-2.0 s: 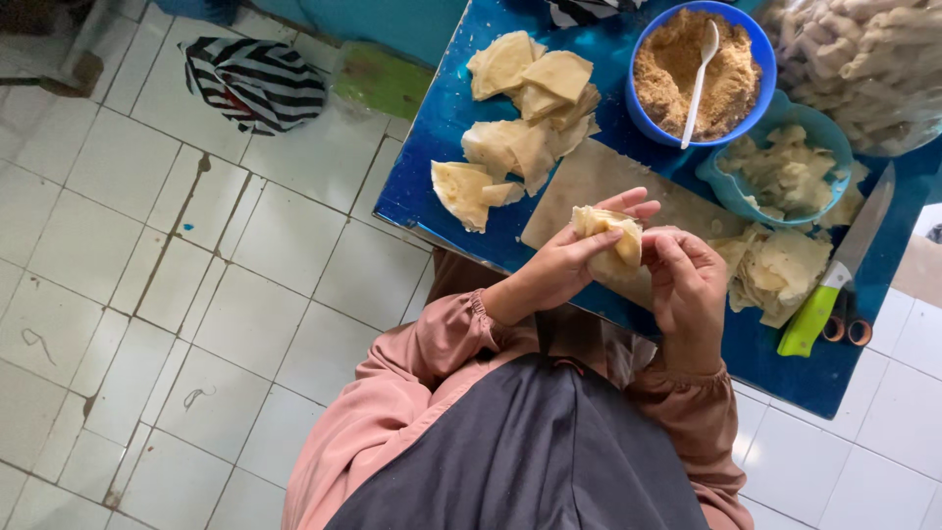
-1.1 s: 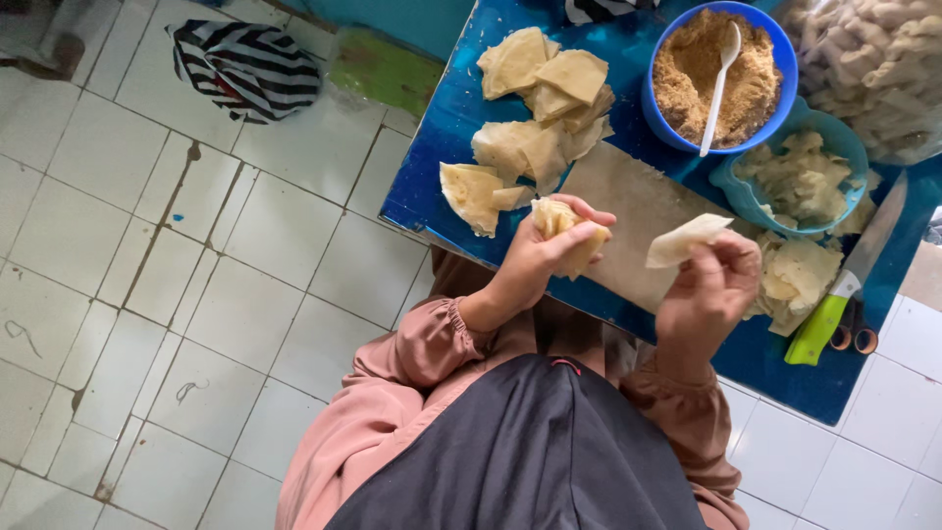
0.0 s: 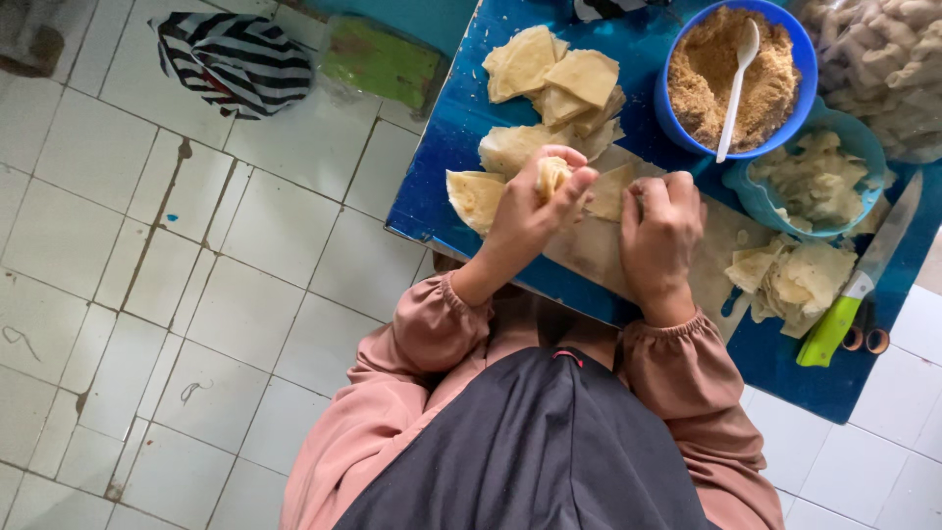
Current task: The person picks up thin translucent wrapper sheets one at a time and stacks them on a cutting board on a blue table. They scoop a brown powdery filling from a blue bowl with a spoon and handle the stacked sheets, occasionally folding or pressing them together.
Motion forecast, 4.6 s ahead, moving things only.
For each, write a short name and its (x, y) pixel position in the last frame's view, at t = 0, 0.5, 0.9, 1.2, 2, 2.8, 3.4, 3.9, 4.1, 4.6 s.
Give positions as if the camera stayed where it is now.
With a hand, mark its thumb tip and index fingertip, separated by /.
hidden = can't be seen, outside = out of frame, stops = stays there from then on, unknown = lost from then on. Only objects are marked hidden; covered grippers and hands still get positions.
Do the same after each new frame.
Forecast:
bunch of thin wrapper sheets: (552, 178) (586, 211) (562, 208) (556, 213) (579, 188) (579, 216) (556, 226) (599, 243) (613, 247) (599, 241)
thin wrapper sheet: hidden hidden (643, 208) (607, 215) (608, 205) (608, 197) stops
thin wrapper sheet: hidden hidden hidden hidden hidden hidden (601, 238) (614, 241) (620, 243) (634, 246)
left hand: (587, 179)/(584, 160) (597, 206)/(627, 169) (564, 193)/(580, 165) (594, 224)/(582, 207) (596, 196)/(581, 169) (575, 210)/(603, 166) (588, 229)/(590, 220) (575, 194)/(634, 197) (580, 197)/(650, 194) (612, 241)/(638, 199)
right hand: (630, 192)/(639, 186) (607, 234)/(605, 227) (676, 214)/(664, 202) (615, 251)/(623, 236) (621, 206)/(633, 201) (631, 224)/(632, 213) (612, 258)/(623, 240) (795, 269)/(806, 250) (666, 266)/(682, 258) (656, 248)/(643, 243)

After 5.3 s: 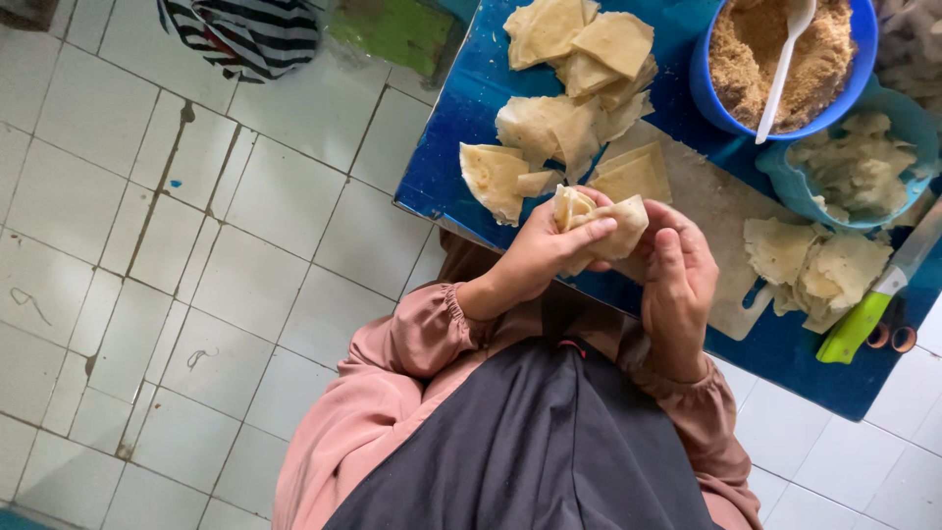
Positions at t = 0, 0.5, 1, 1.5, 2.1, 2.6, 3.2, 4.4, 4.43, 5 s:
bunch of thin wrapper sheets: (575, 216) (609, 202) (585, 213) (594, 217) (570, 211) (597, 223) (639, 237) (581, 230) (581, 228) (566, 205)
thin wrapper sheet: (623, 228) (630, 183) (635, 184) (635, 184) (635, 184) (635, 184) (635, 184) (635, 184) (635, 184) hidden
thin wrapper sheet: hidden hidden hidden hidden (623, 217) (668, 251) hidden (629, 242) (626, 236) (619, 213)
left hand: (606, 223)/(607, 208) (616, 211)/(599, 190) (539, 161)/(612, 152) (610, 222)/(635, 170) (603, 215)/(602, 198) (628, 234)/(628, 217) (613, 201)/(684, 193) (610, 237)/(607, 223) (606, 234)/(602, 222) (546, 172)/(596, 161)
right hand: (660, 237)/(652, 213) (643, 199)/(649, 194) (605, 229)/(618, 217) (641, 221)/(636, 214) (615, 255)/(622, 241) (710, 248)/(720, 244) (640, 270)/(654, 258) (650, 235)/(652, 227) (648, 232)/(651, 225) (630, 216)/(634, 209)

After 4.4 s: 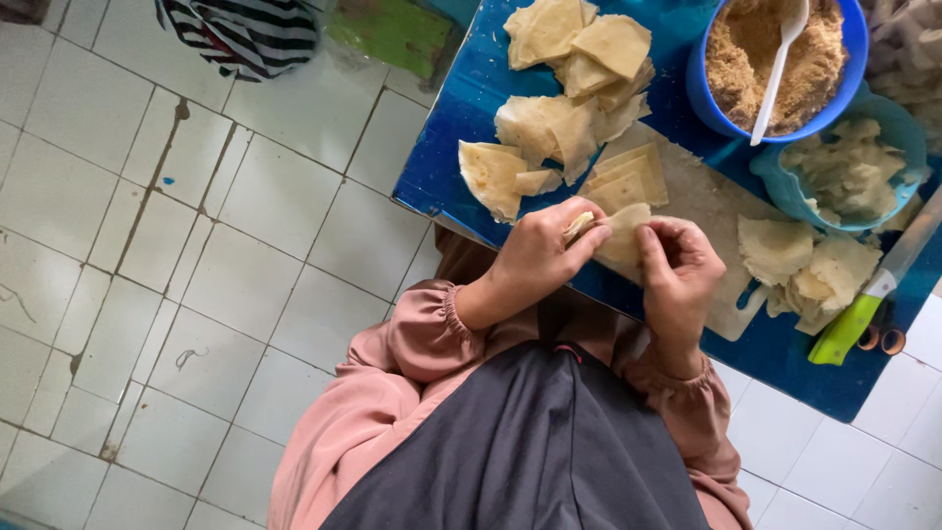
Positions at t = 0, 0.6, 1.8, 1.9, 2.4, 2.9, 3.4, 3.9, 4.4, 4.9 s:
bunch of thin wrapper sheets: (578, 227) (565, 202) (566, 225) (573, 228) (567, 223) (606, 223) (605, 224) (577, 227) stops
thin wrapper sheet: (623, 236) (616, 211) (620, 198) (620, 198) hidden hidden hidden hidden hidden hidden
thin wrapper sheet: hidden hidden (610, 252) (617, 254) (608, 223) (612, 221) (617, 218) (622, 215) (622, 215) hidden
thin wrapper sheet: hidden hidden hidden hidden hidden hidden hidden (693, 239) (618, 268) (605, 239)
left hand: (603, 232)/(600, 220) (545, 169)/(594, 159) (607, 238)/(599, 227) (610, 243)/(601, 228) (592, 234)/(569, 211) (569, 194)/(637, 181) (591, 210)/(637, 184) (596, 215)/(624, 206) (607, 250)/(615, 238) (593, 240)/(580, 221)
right hand: (645, 231)/(647, 225) (627, 215)/(631, 208) (636, 261)/(651, 233) (648, 253)/(646, 231) (613, 232)/(644, 196) (602, 254)/(616, 243) (608, 251)/(617, 241) (702, 248)/(698, 225) (646, 260)/(642, 242) (618, 240)/(635, 226)

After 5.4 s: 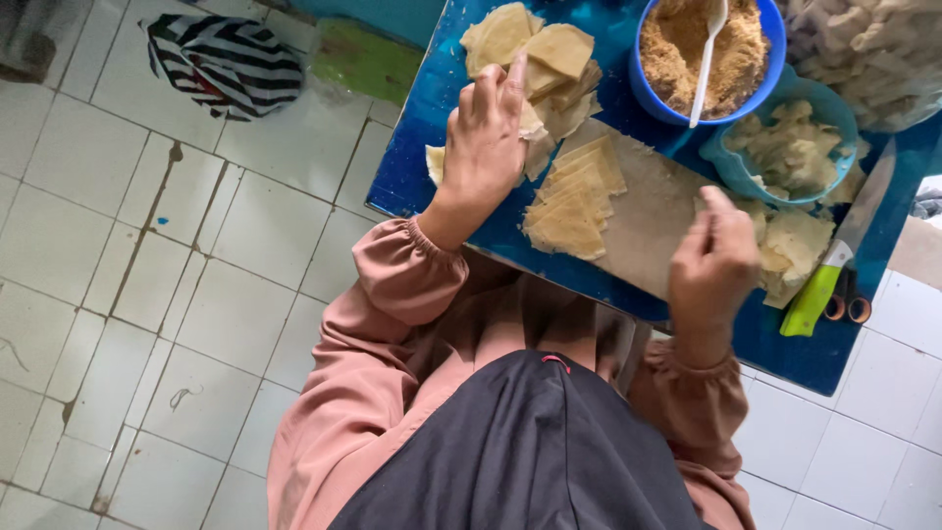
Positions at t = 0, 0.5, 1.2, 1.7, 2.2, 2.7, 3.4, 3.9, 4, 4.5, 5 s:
bunch of thin wrapper sheets: (527, 125) (498, 126) stops
left hand: (519, 128)/(521, 53) (544, 187)/(540, 118) (550, 248)/(556, 231) (549, 253)/(559, 244) (552, 225)/(549, 207) (554, 223)/(551, 204) (551, 224)/(545, 209) (553, 223)/(546, 211) (553, 224)/(547, 213) (551, 228)/(543, 220) (571, 197)/(560, 183)
right hand: (699, 215)/(702, 193) (742, 177)/(740, 178) (620, 237)/(611, 189) (619, 236)/(629, 190) (611, 251)/(586, 197) (603, 233)/(588, 195) (610, 235)/(570, 208) (627, 226)/(586, 199) (633, 228)/(589, 199) (619, 222)/(577, 187) (623, 206)/(588, 171)

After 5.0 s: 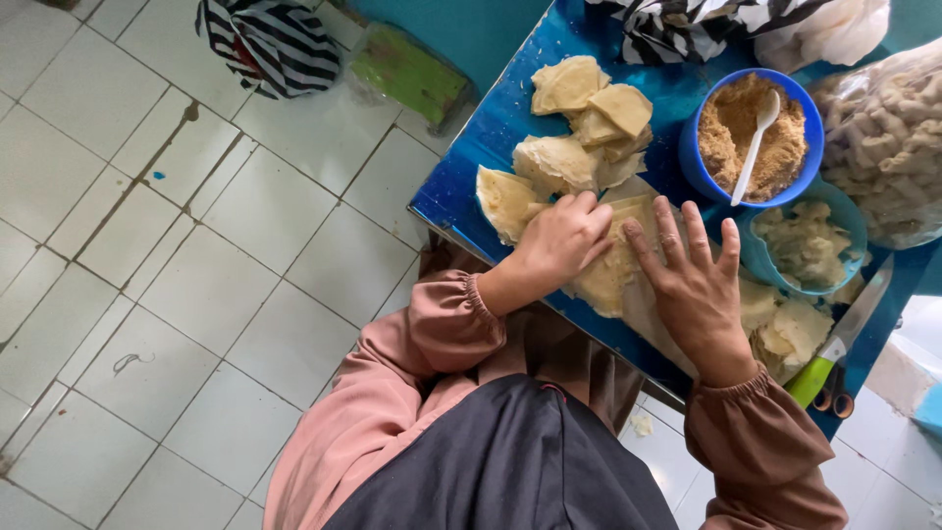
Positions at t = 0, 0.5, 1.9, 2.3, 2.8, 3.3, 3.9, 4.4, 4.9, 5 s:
left hand: (610, 243)/(603, 228) (607, 248)/(613, 219) (606, 246)/(609, 220) (605, 247)/(609, 220) (606, 247)/(608, 222) (605, 245)/(606, 224) (591, 264)/(593, 247) stops
right hand: (658, 262)/(632, 222) (676, 263)/(655, 207) (674, 247)/(663, 204) (659, 236)/(648, 192) (666, 295)/(634, 257) (642, 298)/(625, 265) (627, 302)/(605, 253) (688, 297)/(684, 251) (749, 322)/(782, 266) (763, 330)/(788, 276)

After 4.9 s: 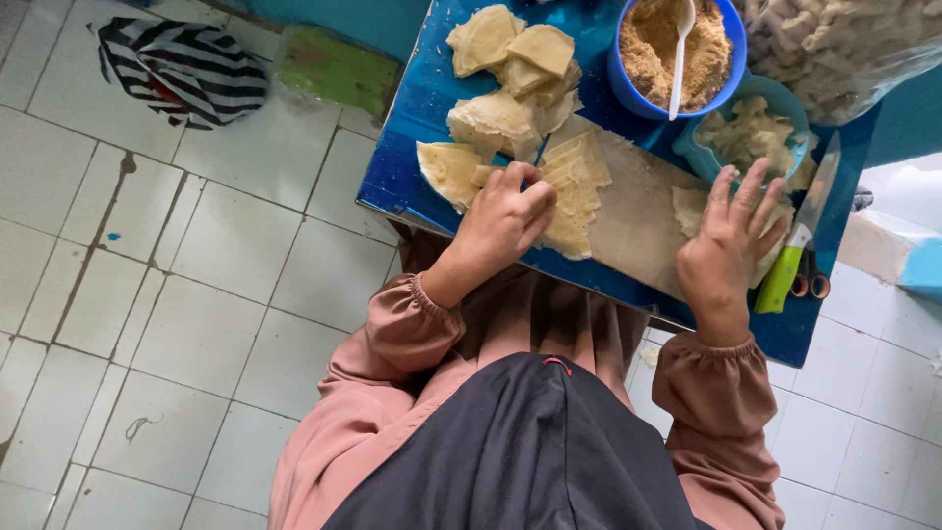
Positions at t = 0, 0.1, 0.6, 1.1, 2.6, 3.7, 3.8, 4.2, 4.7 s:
thin wrapper sheet: (568, 230) (568, 230) (568, 230) (573, 232) (652, 244) stops
white plastic spoon: (680, 52) (680, 52) (680, 52) (680, 52) (706, 23) (759, 73) (754, 77) (775, 120) (692, 272)
left hand: (552, 211)/(549, 200) (552, 212)/(549, 201) (547, 206)/(549, 193) (547, 199)/(542, 190) (628, 243)/(633, 227) (624, 243)/(624, 231) (624, 244)/(623, 232) (619, 246)/(621, 230) (626, 239)/(636, 218)
right hand: (713, 231)/(731, 169) (727, 236)/(739, 177) (669, 253)/(667, 229) (616, 255)/(607, 242) (721, 4)/(710, 8) (808, 64)/(792, 63) (806, 69)/(788, 69) (823, 129)/(804, 123) (726, 288)/(715, 275)

